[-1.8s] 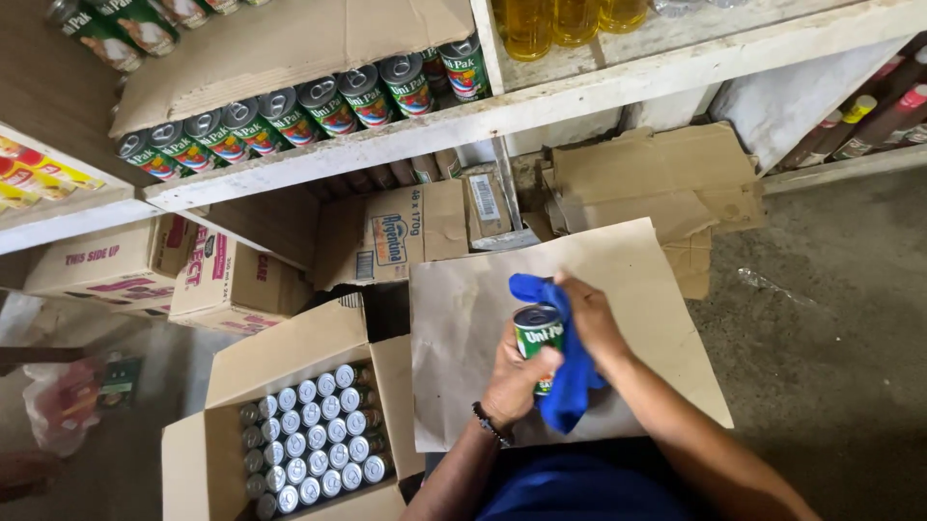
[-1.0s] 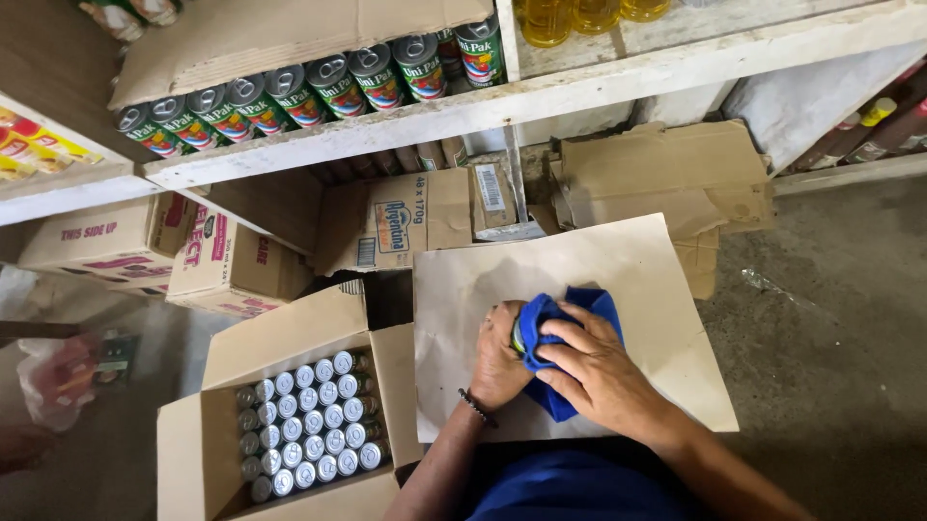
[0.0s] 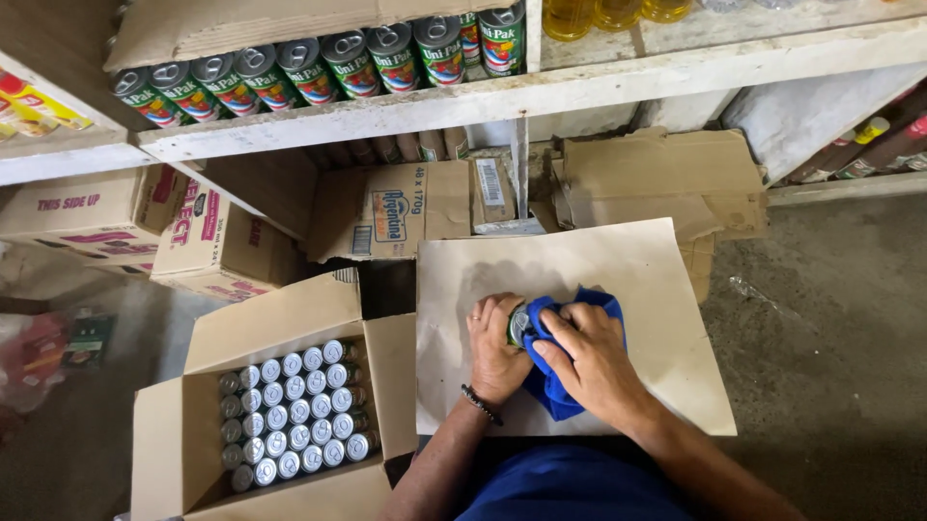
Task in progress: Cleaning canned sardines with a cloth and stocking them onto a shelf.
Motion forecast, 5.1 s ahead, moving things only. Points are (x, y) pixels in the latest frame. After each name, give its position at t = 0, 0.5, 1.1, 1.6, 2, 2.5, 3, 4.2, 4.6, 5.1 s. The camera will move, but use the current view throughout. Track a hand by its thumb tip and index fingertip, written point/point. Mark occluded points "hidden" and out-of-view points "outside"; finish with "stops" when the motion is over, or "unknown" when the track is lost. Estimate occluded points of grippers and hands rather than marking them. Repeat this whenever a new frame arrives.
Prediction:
blue cloth: (565, 355) (568, 363) (554, 405) (565, 397) (563, 397) (563, 397) (564, 396) (571, 411) (587, 382) (571, 374)
left hand: (553, 333)/(525, 300) (531, 328)/(517, 298) (530, 328)/(524, 298) (550, 338)/(541, 304) (546, 346)/(539, 305) (549, 346)/(540, 303) (551, 344)/(539, 300) (545, 343)/(522, 297) (484, 289)/(524, 292) (473, 291)/(514, 302)
right hand: (535, 349)/(537, 314) (534, 361)/(540, 325) (543, 356)/(518, 351) (553, 353)/(537, 322) (544, 369)/(531, 340) (550, 365)/(542, 330) (549, 355)/(549, 315) (563, 366)/(553, 342) (613, 314)/(591, 296) (505, 365)/(504, 327)

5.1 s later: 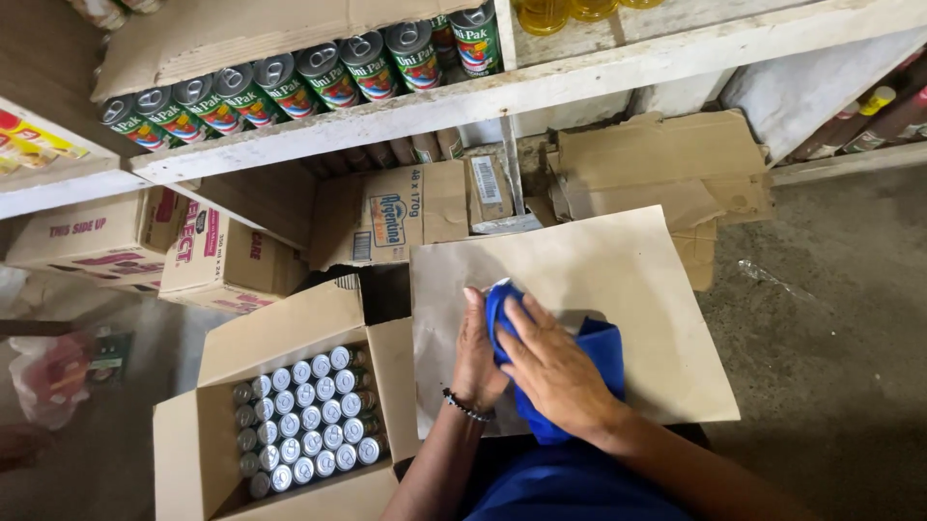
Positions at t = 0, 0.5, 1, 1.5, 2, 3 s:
blue cloth: (568, 369) (557, 370) (552, 370) (548, 402) (558, 364) (558, 364)
green Uni-Pak sardine can: (503, 316) (518, 327) (502, 311) (484, 314) (440, 325) (403, 283)
left hand: (464, 292)/(506, 301) (481, 298)/(528, 310) (472, 298)/(485, 286) (530, 317)/(474, 279) (456, 305)/(422, 291) (399, 266)/(404, 256)
right hand: (499, 364)/(496, 326) (545, 302)/(529, 277) (535, 315)/(519, 284) (547, 324)/(516, 323) (540, 278)/(539, 263) (454, 293)/(437, 259)

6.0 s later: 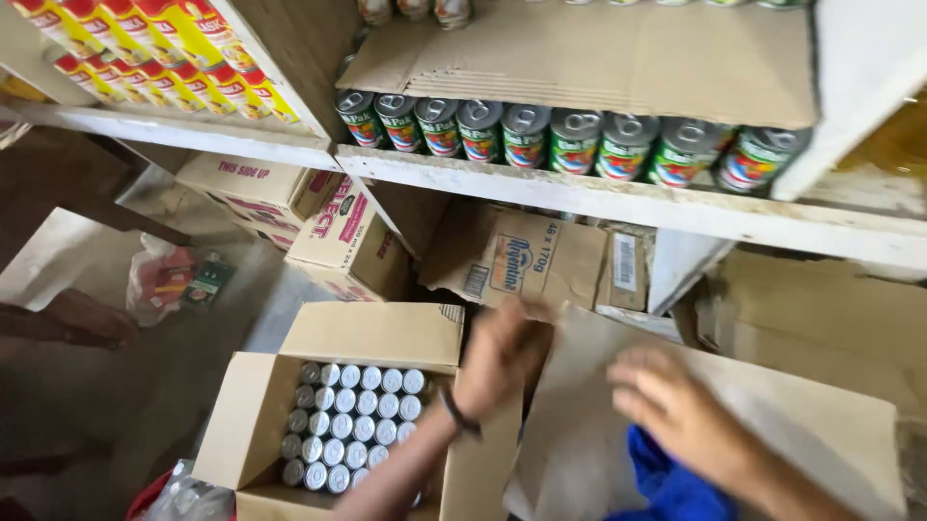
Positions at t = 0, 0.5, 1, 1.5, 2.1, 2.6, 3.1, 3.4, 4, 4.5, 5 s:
blue cloth: (669, 485) (623, 498) (627, 494) (631, 487) (631, 487) (631, 487) (631, 487) outside outside outside outside
green Uni-Pak sardine can: (452, 9) (452, 9) (452, 9) (452, 9) outside outside (442, 2) (442, 2) (442, 2) hidden hidden
left hand: (525, 317)/(532, 300) outside/(615, 503) outside/(612, 515) (508, 236)/(496, 248) outside/(423, 14) (445, 1)/(417, 12) (453, 55)/(443, 69) (604, 389)/(609, 368) outside (611, 506)/(614, 507) (602, 487)/(600, 470)
right hand: (622, 404)/(610, 372) (636, 498)/(629, 469) (650, 501)/(636, 480) (641, 511)/(632, 487) outside/(627, 497) outside/(623, 507) (626, 518)/(623, 494) (643, 515)/(632, 487) outside outside outside/(715, 502)

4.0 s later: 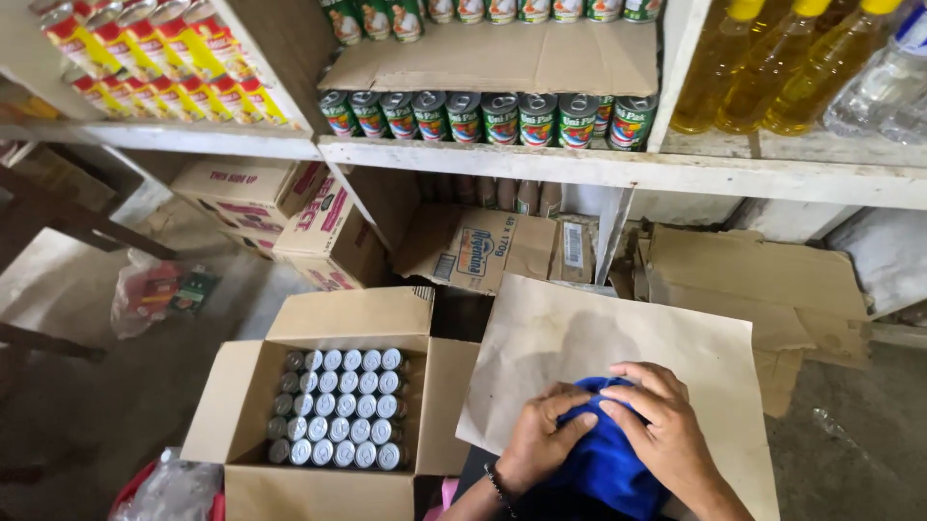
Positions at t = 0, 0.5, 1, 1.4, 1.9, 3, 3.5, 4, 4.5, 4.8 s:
blue cloth: (605, 449) (595, 450) (593, 433) (701, 424) (612, 428) (614, 431) (611, 440) (636, 399) (596, 400) (606, 400)
green Uni-Pak sardine can: (388, 456) (388, 456) (388, 456) (388, 456) (366, 449) (388, 417) (445, 344) (555, 371) (555, 363) (583, 382)
left hand: (595, 424)/(596, 403) (545, 375)/(548, 374) (544, 378)/(543, 366) (435, 393)/(433, 388) (386, 432)/(360, 442) (396, 427)/(377, 415) (433, 358)/(424, 310) (511, 330)/(563, 346) (533, 338)/(566, 346) (570, 360)/(586, 350)
right hand: (604, 411)/(604, 396) (623, 440)/(613, 407) (636, 453)/(637, 393) (733, 437)/(725, 412) (609, 416)/(604, 383) (625, 422)/(618, 386) (619, 432)/(613, 396) (666, 376)/(670, 352) (572, 376)/(570, 332) (610, 351)/(599, 340)

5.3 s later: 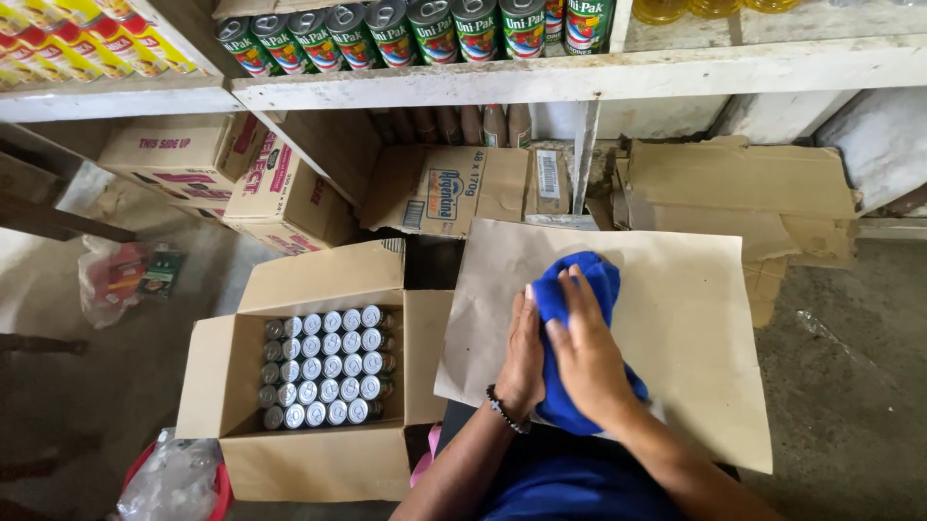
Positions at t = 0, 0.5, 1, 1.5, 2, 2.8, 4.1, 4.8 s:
blue cloth: (582, 340) (593, 347) (575, 349) (607, 349) (588, 355) (610, 350) (599, 382) (646, 353)
green Uni-Pak sardine can: (540, 311) (563, 332) (540, 319) (579, 336) (550, 297) (585, 341) (597, 342) (552, 315)
left hand: (547, 310)/(548, 280) (580, 312)/(558, 296) (526, 297)/(552, 310) (536, 302)/(574, 307) (518, 279)/(543, 295) (543, 301)/(584, 306) (631, 360)/(596, 305) (585, 332)/(545, 275)
right hand: (552, 322)/(562, 277) (591, 281)/(587, 273) (559, 325)/(569, 276) (608, 283)/(599, 271) (546, 343)/(564, 289) (610, 284)/(598, 274) (616, 311)/(585, 317) (667, 315)/(650, 286)

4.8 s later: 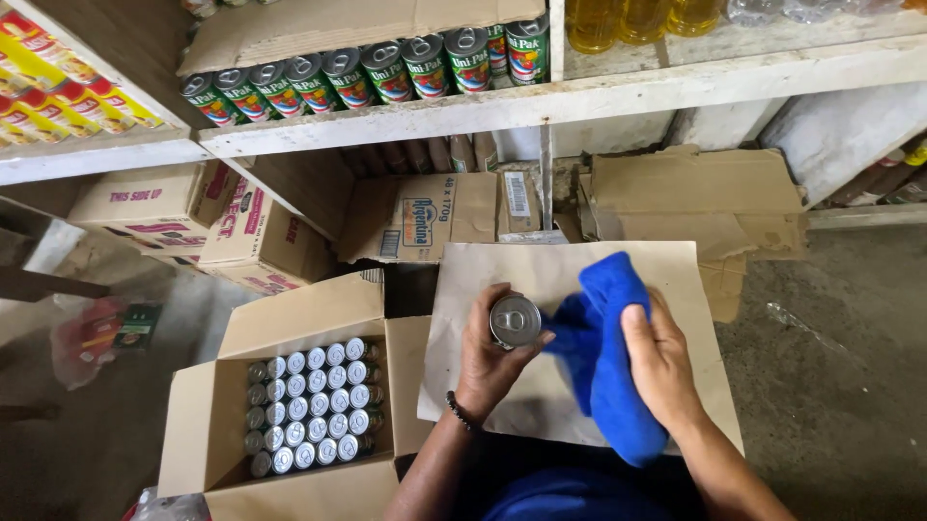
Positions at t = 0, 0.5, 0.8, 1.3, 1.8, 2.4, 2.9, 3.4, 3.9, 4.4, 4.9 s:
blue cloth: (611, 355) (593, 375) (605, 350) (620, 376) (586, 389) (606, 362) (611, 371) (565, 399) (599, 378) (599, 378) (586, 367)
green Uni-Pak sardine can: (514, 324) (523, 333) (526, 345) (539, 348) (534, 341) (530, 336) (529, 335) (537, 335) (533, 356) (527, 354) (512, 328)
left hand: (552, 340)/(509, 288) (537, 353)/(525, 311) (543, 362)/(530, 314) (552, 355)/(549, 323) (554, 353)/(539, 316) (548, 354)/(534, 317) (543, 348)/(527, 311) (546, 345)/(530, 313) (537, 386)/(554, 323) (538, 383)/(546, 333) (538, 353)/(524, 305)
right hand: (624, 316)/(608, 290) (549, 376)/(522, 355) (554, 363)/(533, 324) (553, 352)/(553, 327) (548, 352)/(555, 352) (553, 374)/(525, 349) (558, 368)/(549, 332) (546, 364)/(532, 348) (584, 314)/(571, 289) (588, 204)/(570, 192) (576, 346)/(569, 309)

